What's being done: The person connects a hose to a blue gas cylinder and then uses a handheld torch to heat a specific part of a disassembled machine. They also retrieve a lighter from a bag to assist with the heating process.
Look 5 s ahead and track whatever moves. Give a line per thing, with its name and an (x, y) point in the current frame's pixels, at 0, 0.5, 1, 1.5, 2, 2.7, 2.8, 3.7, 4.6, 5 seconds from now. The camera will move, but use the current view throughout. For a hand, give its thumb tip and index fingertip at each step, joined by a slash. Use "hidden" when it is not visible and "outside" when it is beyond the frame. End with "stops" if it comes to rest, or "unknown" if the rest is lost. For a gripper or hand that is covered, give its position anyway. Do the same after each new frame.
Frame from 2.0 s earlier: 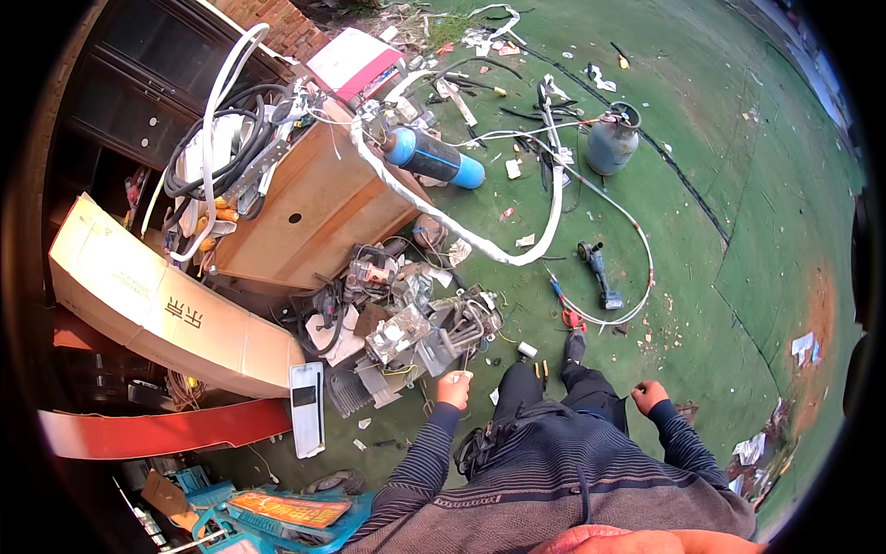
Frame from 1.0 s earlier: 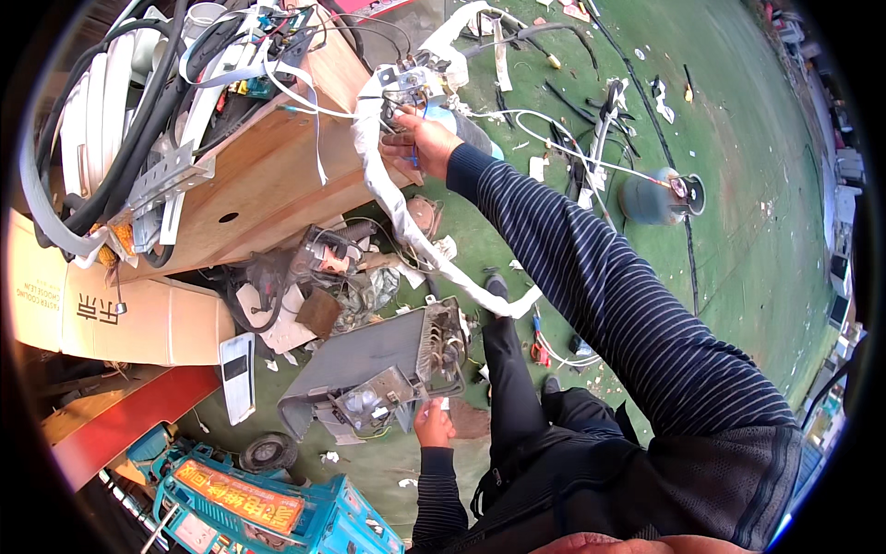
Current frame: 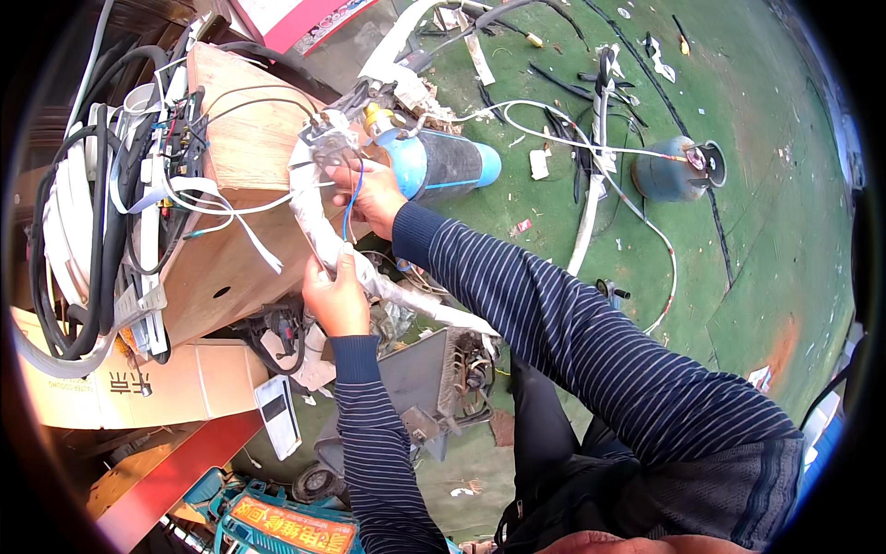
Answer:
blue gas cylinder: (436, 161) (436, 161) (520, 194) (537, 203) (542, 216) (554, 224) (548, 230) (553, 230) (588, 213) (609, 202)
circuit board with white wires: (177, 187) (177, 187) (446, 163) hidden hidden (487, 277) (479, 280) (455, 246) (97, 227) hidden
small metal part with thin wires: (331, 143) (324, 116) (260, 261) stops
long white-wrapped pipe: (381, 287) (359, 289) (359, 316) (428, 327) stops
thin brazing rod: hidden hidden hidden hidden (521, 291) (425, 346) (422, 345) (444, 330) (333, 405) (310, 419)
left hand: (345, 250)/(336, 245) (329, 253)/(330, 250) (326, 279)/(311, 270) (535, 239)/(536, 250) (540, 288)/(544, 291) (448, 343)/(449, 327) (438, 341)/(440, 325) (467, 316)/(460, 298) (279, 530)/(269, 516) (359, 405)/(341, 391)
right hand: (328, 171)/(333, 171) (375, 192)/(379, 197) (556, 231)/(573, 229) (588, 259)/(594, 256) (607, 273)/(630, 254) (647, 291)/(641, 293) (642, 293)/(637, 295) (624, 293)/(633, 285) (164, 200)/(173, 217) (588, 304)/(589, 305)

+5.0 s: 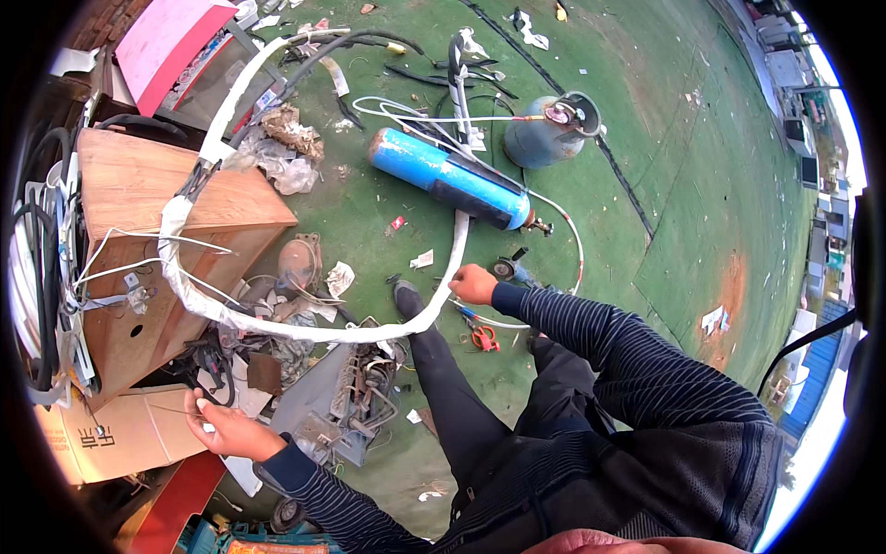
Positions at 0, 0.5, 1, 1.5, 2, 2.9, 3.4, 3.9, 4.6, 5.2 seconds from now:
blue gas cylinder: (450, 180) (452, 190) (464, 192) (465, 199) (463, 208) (466, 200) (464, 199) (459, 199) (450, 193) (456, 200)
thin brazing rod: (173, 410) (458, 329) (462, 257) (464, 199) (464, 211) hidden hidden hidden hidden hidden
left hand: (206, 398)/(195, 388) (457, 335)/(452, 327) (499, 215)/(473, 190) (479, 214)/(446, 192) (483, 224)/(442, 208) (486, 211)/(447, 187) (489, 211)/(451, 186) (498, 214)/(459, 192) stops
right hand: (446, 286)/(452, 287) (551, 230)/(555, 238) (542, 226)/(534, 236) (533, 242)/(526, 247) (528, 251)/(519, 261) (536, 246)/(529, 250) (533, 248)/(526, 251) (581, 187)/(590, 173) (573, 109)/(575, 111) (583, 150)/(578, 144)

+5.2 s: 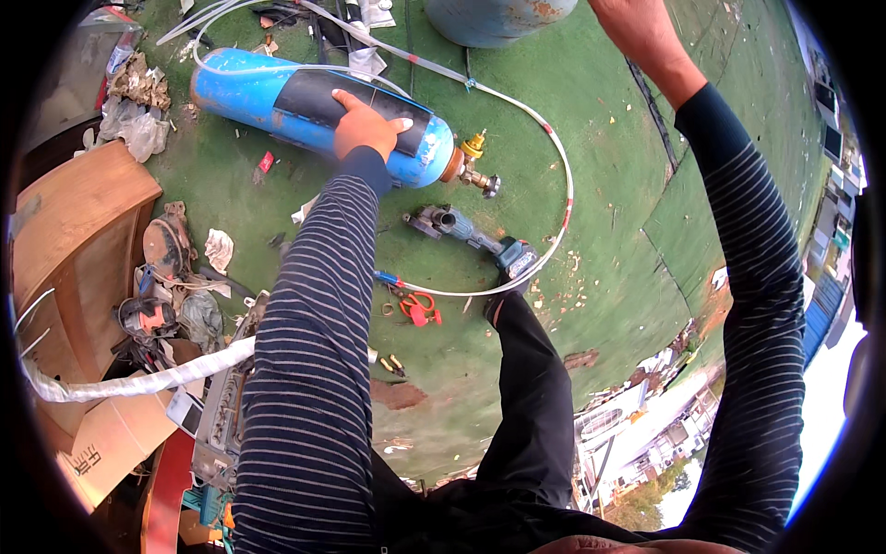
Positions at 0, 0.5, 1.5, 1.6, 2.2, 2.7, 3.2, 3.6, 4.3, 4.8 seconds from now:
blue-handled gas torch with hoses: (388, 278) (388, 278) (380, 274) (383, 274) (390, 269) (368, 348) (374, 358) (373, 365) (366, 377) (368, 377)
yellow lighter: hidden hidden (412, 364) (409, 357) hidden hidden hidden hidden (311, 366) (310, 363)
thin brazing rod: hidden (258, 402) (407, 352) (404, 345) hidden hidden hidden hidden hidden hidden
left hand: (404, 123)/(331, 96) (272, 414)/(283, 412) (413, 361)/(417, 360) (410, 355)/(413, 354) (373, 332)/(361, 324) (368, 359)/(353, 350) (364, 360)/(361, 356) (352, 368)/(355, 363) (311, 364)/(314, 358) (306, 358)/(322, 360)
right hand: outside (596, 368)/(594, 356) (396, 286)/(403, 270) (393, 282)/(401, 266) (392, 278)/(405, 265) (371, 340)/(367, 330) (368, 344)/(381, 352) (365, 351)/(375, 357) (363, 374)/(368, 375) (364, 376)/(371, 377)

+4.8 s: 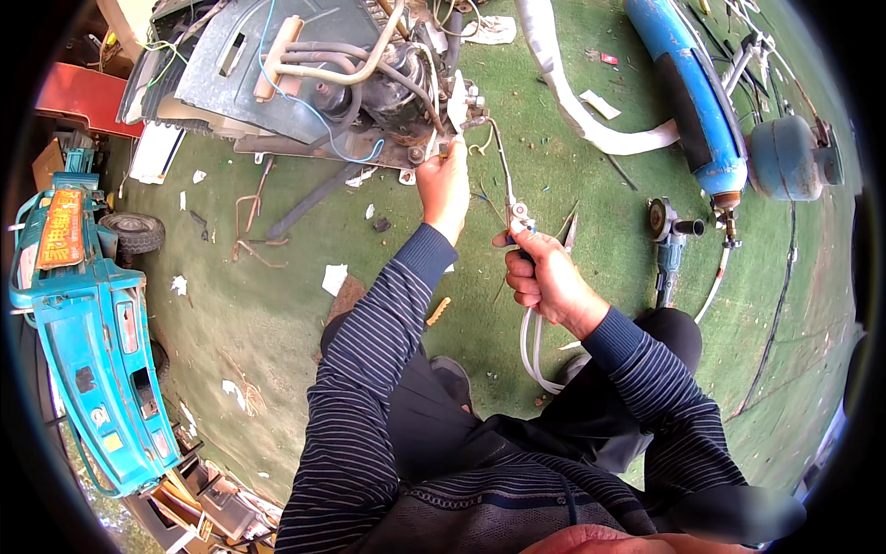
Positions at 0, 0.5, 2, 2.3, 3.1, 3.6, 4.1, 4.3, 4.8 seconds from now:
yellow lighter: (444, 150) (443, 154) (434, 155) (430, 158) (429, 160) (422, 158) (420, 158) (421, 159) (470, 179)
left hand: (456, 139)/(456, 168) (460, 142)/(461, 172) (457, 138)/(455, 169) (451, 142)/(453, 167) (451, 141)/(450, 167) (447, 143)/(447, 168) (442, 140)/(445, 167) (441, 143)/(445, 167) (487, 195)/(465, 163)
right hand: (517, 225)/(502, 246) (517, 230)/(503, 241) (520, 226)/(508, 240) (514, 229)/(505, 243) (508, 238)/(497, 251) (500, 243)/(513, 255) (498, 246)/(511, 256) (498, 246)/(511, 257) (513, 241)/(507, 234)

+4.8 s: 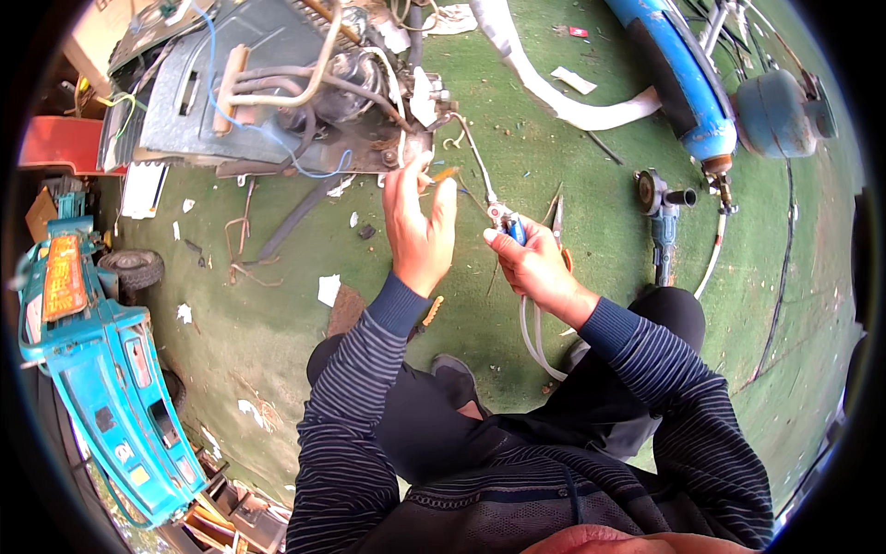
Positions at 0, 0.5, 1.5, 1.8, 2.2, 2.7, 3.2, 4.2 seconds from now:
blue-handled gas torch with hoses: (512, 229) (500, 247) (496, 264) (496, 264) hidden hidden hidden hidden
yellow lighter: (443, 176) (473, 149) (473, 149) (473, 149) (473, 149) hidden hidden hidden
left hand: (453, 195)/(425, 165) (486, 239)/(488, 222) outside outside outside outside outside (225, 543)/(228, 544)
right hand: (486, 238)/(480, 231) (483, 255)/(493, 261) outside outside (185, 548)/(198, 543) (129, 491)/(136, 490) (152, 541)/(152, 536) (130, 520)/(137, 516)

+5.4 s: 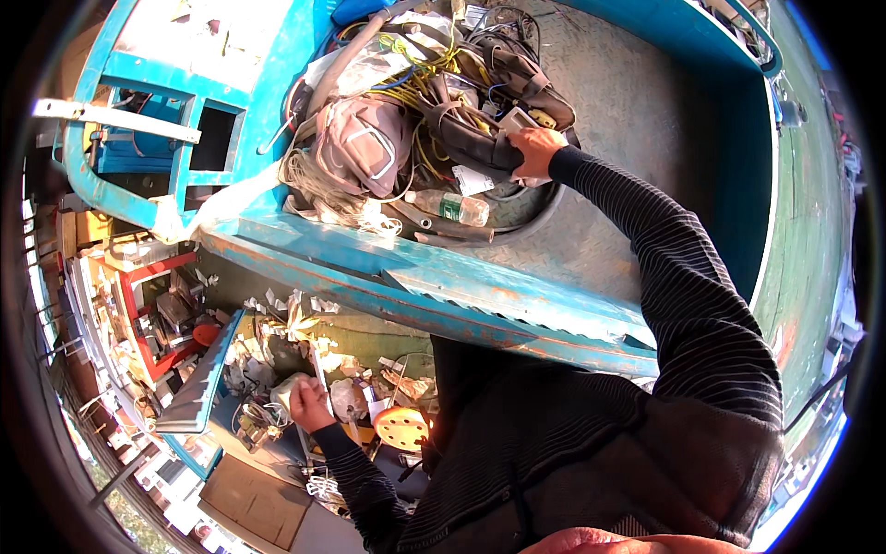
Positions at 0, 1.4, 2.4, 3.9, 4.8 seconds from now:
brown tool bag: (491, 118) (513, 190) (523, 182) (534, 191) (609, 265)
beige flat card piece: (523, 138) (546, 209) (576, 167) hidden hidden
left hand: (303, 384)/(305, 377) (466, 240)/(480, 228) (502, 212)/(522, 208) (505, 177)/(503, 173) (644, 219)/(639, 235)
right hand: (519, 175)/(518, 149) (549, 209)/(557, 196) (582, 180)/(588, 167) (592, 228)/(606, 215) (666, 303)/(672, 294)

